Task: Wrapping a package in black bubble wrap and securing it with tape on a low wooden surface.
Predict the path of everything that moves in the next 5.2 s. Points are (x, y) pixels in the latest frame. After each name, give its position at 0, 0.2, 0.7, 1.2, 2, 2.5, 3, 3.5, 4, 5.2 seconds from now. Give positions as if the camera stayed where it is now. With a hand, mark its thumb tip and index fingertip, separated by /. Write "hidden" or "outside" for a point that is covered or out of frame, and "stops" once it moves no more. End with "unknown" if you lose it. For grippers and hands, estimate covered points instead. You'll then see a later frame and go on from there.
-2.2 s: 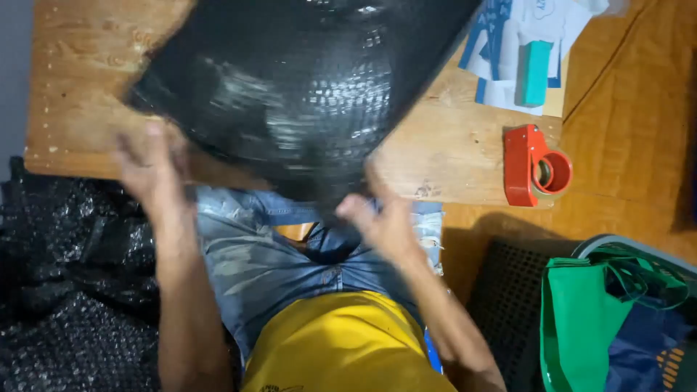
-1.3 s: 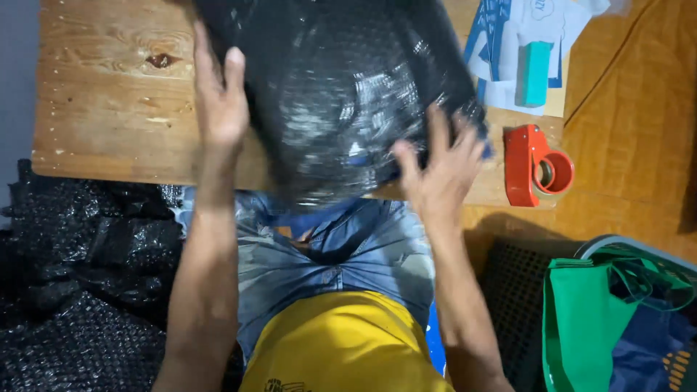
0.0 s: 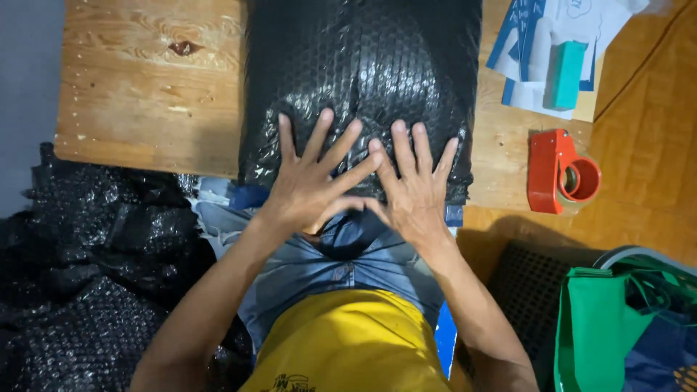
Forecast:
black bubble-wrapped package: (362, 87) (370, 78) (374, 81) (375, 105) stops
red tape dispenser: (558, 171) (558, 171) (567, 157) (540, 200) (418, 269) (397, 265) (402, 280) (413, 288) (415, 287) (374, 244)
left hand: (366, 203)/(379, 152) (362, 153)/(389, 118) (361, 149)/(385, 126) (381, 206)/(375, 177) (405, 233)/(397, 217) (379, 220)/(365, 204) (339, 191)/(331, 177) (310, 175)/(303, 173) (312, 180)/(304, 173) (431, 334)/(444, 318)
right hand: (356, 194)/(375, 138) (379, 160)/(383, 105) (533, 143)/(570, 137) (517, 216)/(549, 210) (410, 289)/(419, 276) (379, 299)/(403, 284) (393, 311)/(409, 273) (413, 304)/(429, 289) (420, 308)/(432, 272) (376, 271)/(394, 261)

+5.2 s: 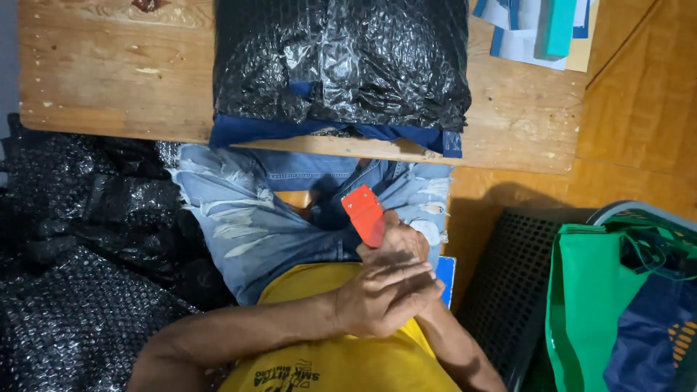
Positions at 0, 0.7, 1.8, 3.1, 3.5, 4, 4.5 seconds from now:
red tape dispenser: (365, 216) (366, 210) (549, 116) (537, 115) stops
strip of clear tape: hidden hidden (364, 202) (314, 202) (310, 197) (315, 225) (302, 244)
left hand: (424, 300)/(436, 283) (418, 297)/(429, 279) (333, 191)/(314, 144) (270, 170)/(269, 129) (263, 166)/(262, 130) (266, 174)/(289, 142) (264, 184)/(303, 155)
right hand: (369, 244)/(387, 232) (369, 241)/(379, 231) (514, 139)/(563, 125) (337, 190)/(337, 167) (342, 172)/(337, 162) (350, 180)/(323, 185) (317, 215)/(302, 221)

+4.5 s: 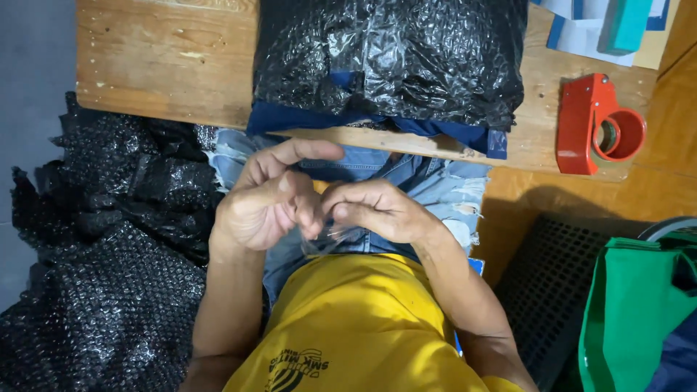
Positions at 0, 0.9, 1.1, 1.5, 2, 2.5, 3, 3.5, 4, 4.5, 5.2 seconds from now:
strip of clear tape: (322, 240) (319, 180) (321, 181) (323, 158) (320, 148) (331, 179) (354, 198) (358, 206) (348, 205) (363, 212) (376, 189)
left hand: (290, 177)/(330, 151) (271, 113)/(316, 106) (269, 113)/(313, 104) (258, 126)/(265, 94) (243, 135)/(226, 119) (306, 167)/(272, 141) (349, 199)/(328, 169) (345, 201)/(336, 172) (343, 184)/(332, 162) (351, 181)/(304, 148) (376, 234)/(374, 214)
right hand: (340, 212)/(325, 216) (363, 174)/(325, 180) (365, 172)/(337, 168) (381, 166)/(380, 138) (392, 164)/(397, 143) (364, 188)/(359, 182) (382, 184)/(356, 201) (355, 217)/(360, 200) (359, 223)/(366, 229) (372, 217)/(370, 212) (436, 193)/(413, 186)

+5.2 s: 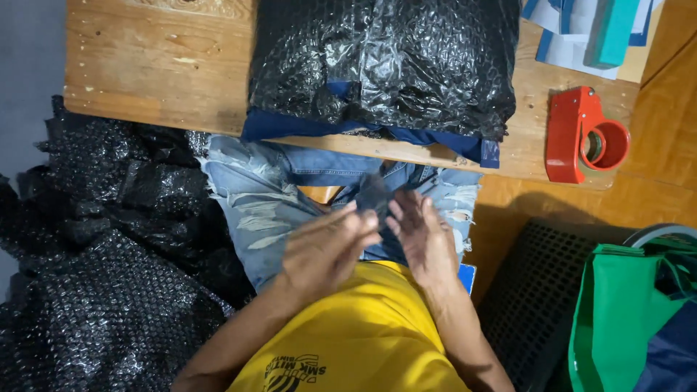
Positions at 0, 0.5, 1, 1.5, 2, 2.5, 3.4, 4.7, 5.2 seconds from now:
black bubble-wrapped package: (383, 61) (383, 61) (383, 61) (383, 61) (383, 61) (383, 61) (393, 56) (404, 63) (403, 63)
strip of clear tape: (372, 196) (396, 208) (418, 220) (439, 231) (412, 231) (391, 213) (380, 171) (400, 210) (394, 220)
left hand: (374, 241)/(372, 222) (395, 278)/(421, 267) (406, 287)/(438, 284) (370, 194)/(364, 168) (344, 139)/(338, 133) (349, 137)/(346, 129) (350, 133)/(347, 128) (379, 127)/(385, 124) (390, 142)/(393, 127)
right hand: (432, 199)/(409, 192) (428, 210)/(389, 206) (410, 220)/(395, 209) (441, 217)/(439, 188) (412, 228)/(417, 182) (397, 205)/(402, 168) (382, 159)/(393, 129) (406, 213)/(413, 194) (406, 223)/(414, 207)

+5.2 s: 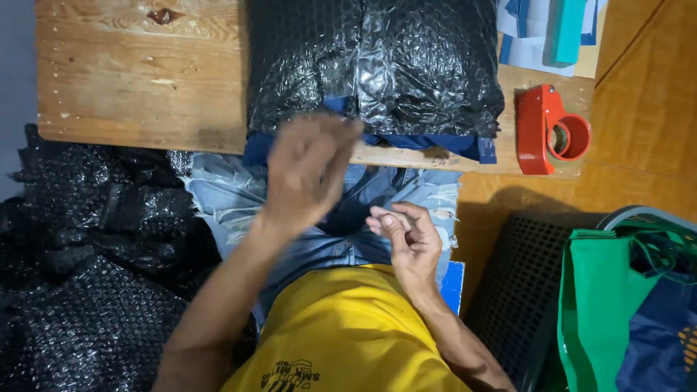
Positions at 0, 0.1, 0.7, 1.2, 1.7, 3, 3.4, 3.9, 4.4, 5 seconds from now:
strip of clear tape: (377, 218) (375, 216) (379, 201) (380, 213) (375, 196) (368, 107) (368, 106) (371, 104) (377, 105) (378, 94)
left hand: (367, 141)/(368, 127) (381, 105)/(386, 74) (395, 124)/(393, 121) (380, 140)/(392, 119) (379, 138)/(386, 128) (373, 141)/(367, 130) (373, 143)/(377, 126) (375, 143)/(378, 115) (377, 123)/(374, 89) (367, 112)/(373, 86)
right hand: (388, 219)/(394, 204) (386, 222)/(387, 209) (384, 220)/(386, 199) (377, 228)/(384, 198) (391, 212)/(385, 200) (390, 100)/(388, 91) (385, 85)/(386, 87) (370, 75)/(423, 40) (379, 79)/(415, 47) (384, 129)/(409, 56)

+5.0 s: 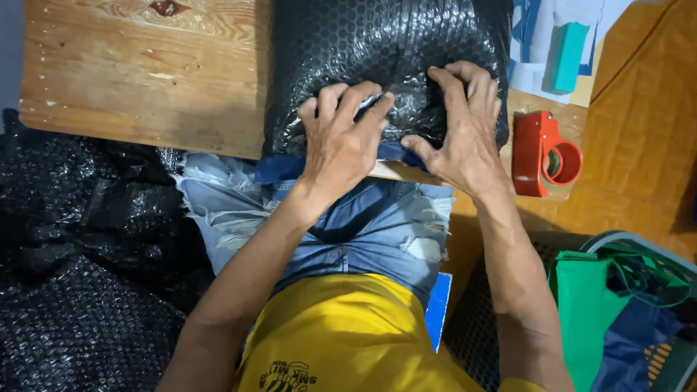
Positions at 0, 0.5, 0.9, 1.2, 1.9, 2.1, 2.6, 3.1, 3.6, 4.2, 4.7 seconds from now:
black bubble-wrapped package: (389, 76) (390, 77) (389, 77) (388, 78) (391, 77) (395, 78) (391, 75) (389, 74) (386, 75) (372, 77) (374, 78)
left hand: (384, 123)/(393, 98) (384, 135)/(393, 101) (379, 133)/(392, 91) (380, 130)/(389, 87) (381, 151)/(390, 79) (388, 107)/(359, 29) (379, 110)/(357, 44) (377, 110)/(350, 40) (351, 80)/(329, 2) (431, 181)/(458, 142) (448, 157)/(459, 138)
right hand: (399, 141)/(431, 72) (400, 131)/(429, 78) (392, 131)/(404, 89) (397, 125)/(423, 89) (386, 205)/(410, 171) (387, 186)/(391, 169) (404, 142)/(384, 126) (403, 146)/(387, 135) (478, 208)/(490, 194) (449, 173)/(493, 166) (451, 165)/(493, 134)

